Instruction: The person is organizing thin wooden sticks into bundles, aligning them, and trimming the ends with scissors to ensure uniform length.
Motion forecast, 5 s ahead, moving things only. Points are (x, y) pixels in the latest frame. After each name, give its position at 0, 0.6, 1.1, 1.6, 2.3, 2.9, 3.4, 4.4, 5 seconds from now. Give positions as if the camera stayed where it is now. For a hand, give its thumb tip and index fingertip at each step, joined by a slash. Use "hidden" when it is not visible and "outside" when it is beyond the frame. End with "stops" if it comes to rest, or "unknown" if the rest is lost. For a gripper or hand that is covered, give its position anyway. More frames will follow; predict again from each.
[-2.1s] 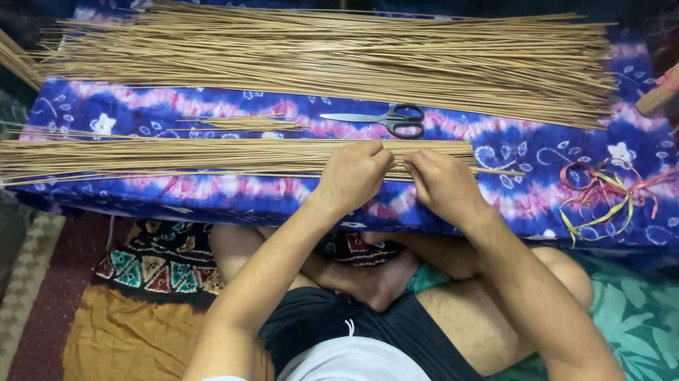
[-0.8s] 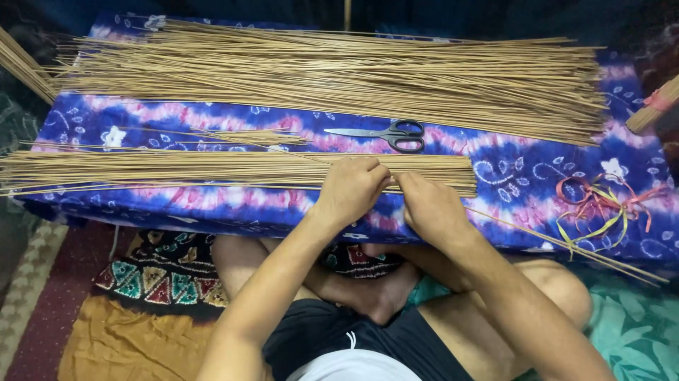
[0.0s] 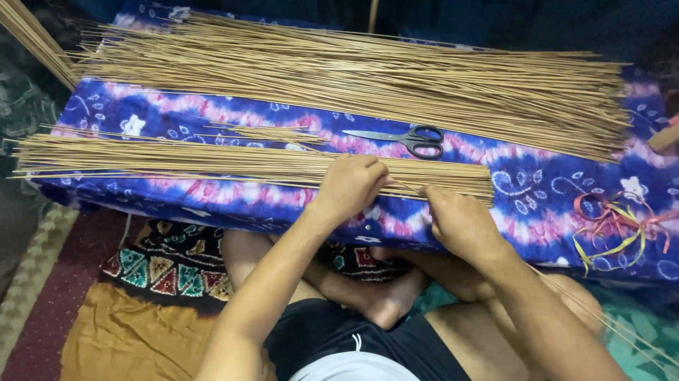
black-handled scissors: (404, 139) (404, 139) (404, 139) (404, 139) (404, 139) (397, 145) (397, 139) (356, 150) (362, 150)
pair of thin wooden sticks: (435, 199) (433, 201) (415, 188) (395, 197) (404, 228) (410, 238) stops
left hand: (387, 178)/(380, 175) (379, 175)/(378, 173) (354, 159)/(357, 147) (352, 146)/(364, 129) (341, 159)/(350, 151) (345, 165)/(354, 155) (344, 164)/(353, 155) (347, 168)/(357, 157) (348, 168)/(358, 157)
right hand: (438, 211)/(429, 201) (429, 214)/(417, 202) (436, 203)/(418, 197) (422, 219)/(405, 212) (433, 152)/(431, 143) (430, 158)/(428, 146) (421, 154)/(424, 142) (377, 159)/(394, 150) (375, 173)/(402, 148)

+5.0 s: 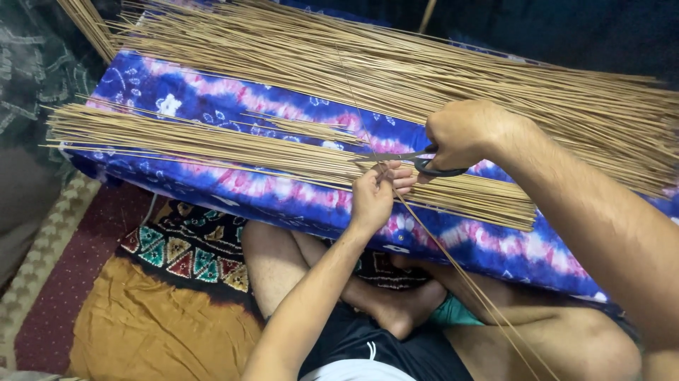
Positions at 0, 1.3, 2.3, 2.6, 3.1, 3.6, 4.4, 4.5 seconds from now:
black-handled scissors: (414, 158) (452, 140) stops
pair of thin wooden sticks: (448, 256) (467, 275) (517, 250) (489, 221) (453, 194) (389, 169) (322, 159) hidden
left hand: (388, 172)/(400, 163) (381, 160)/(392, 152) (428, 188)/(429, 182) (408, 179)/(404, 179) (435, 189)/(433, 186) (390, 172)/(388, 170) (420, 184)/(419, 182) (408, 171)/(408, 170)
right hand: (421, 183)/(452, 160) (434, 182)/(432, 176) (442, 197)/(439, 211) (457, 207)/(455, 218) (452, 194)/(444, 192) (484, 198)/(483, 199) (477, 198)/(472, 200) (498, 193)/(491, 193)

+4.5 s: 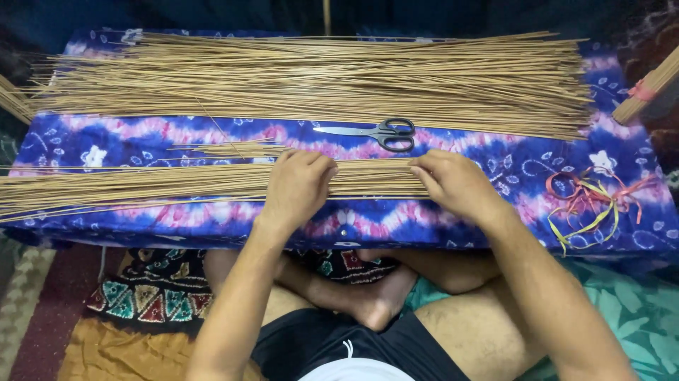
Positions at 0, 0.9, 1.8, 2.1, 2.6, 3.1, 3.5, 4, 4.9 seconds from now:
left hand: (332, 171)/(332, 169) (350, 174)/(348, 170) (355, 178)/(354, 153) (356, 179)/(356, 156) stops
right hand: (419, 171)/(415, 172) (457, 175)/(457, 165) (435, 197)/(464, 154) (432, 200)/(464, 158) (430, 202)/(458, 158) (432, 199)/(461, 154) (429, 197)/(456, 154) (428, 201)/(457, 153) (427, 205)/(456, 157)

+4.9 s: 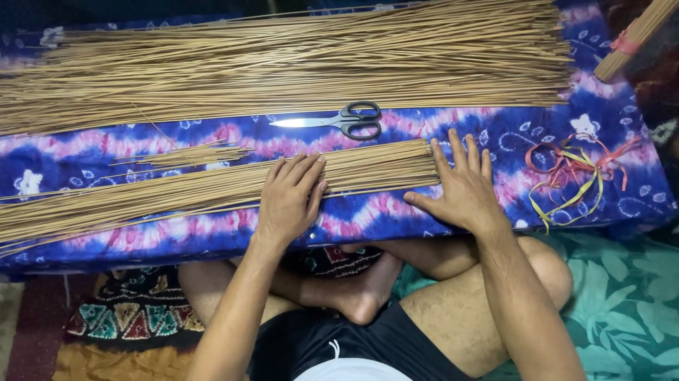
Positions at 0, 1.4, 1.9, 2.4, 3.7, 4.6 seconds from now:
left hand: (326, 182)/(324, 159) (327, 185)/(323, 158) (183, 147)/(183, 134) (194, 135)/(191, 141) (273, 157)/(268, 146) (221, 114)/(236, 108)
right hand: (407, 200)/(435, 143) (425, 201)/(455, 148) (321, 175)/(315, 148) (315, 139)/(312, 126) (337, 79)/(333, 71) (341, 87)/(334, 65)

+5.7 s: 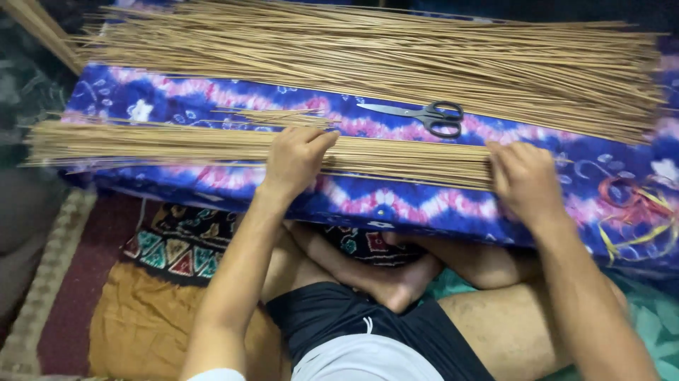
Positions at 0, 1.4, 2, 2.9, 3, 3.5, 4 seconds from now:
pair of thin wooden sticks: (265, 134) (277, 125) (267, 124) (257, 128) (255, 130) (261, 128) (301, 141)
left hand: (329, 143)/(337, 132) (357, 133)/(362, 137) (350, 140)/(355, 135) (352, 141)/(360, 135) (347, 143)/(362, 135) (345, 145)/(358, 134) (381, 150)/(387, 142)
right hand: (494, 159)/(489, 148) (501, 154)/(499, 149) (499, 157)/(495, 150) (497, 157)/(494, 151) (498, 155)/(497, 150) (507, 156)/(507, 147) (532, 151)/(541, 138)

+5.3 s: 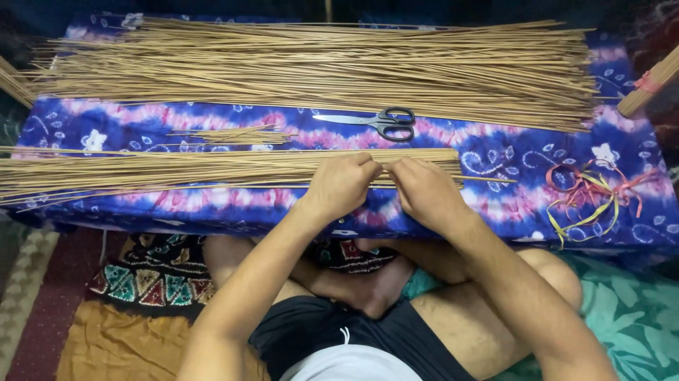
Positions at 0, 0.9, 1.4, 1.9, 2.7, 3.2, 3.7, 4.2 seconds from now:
pair of thin wooden sticks: (265, 161) (314, 167) (378, 177) (399, 185) (396, 198) (378, 188) (373, 212) (368, 218)
left hand: (371, 174)/(371, 177) (351, 171)/(345, 171) (375, 178)/(367, 180) (358, 170)/(350, 171) (359, 182)/(354, 181) (300, 155)/(311, 143) (295, 143)/(303, 130) (294, 157)/(304, 150)
right hand: (394, 183)/(389, 178) (411, 188)/(404, 183) (393, 194)/(387, 185) (407, 196)/(401, 190) (391, 203)/(384, 197) (384, 188)/(371, 191) (378, 211)/(366, 214) (408, 128)/(407, 115)

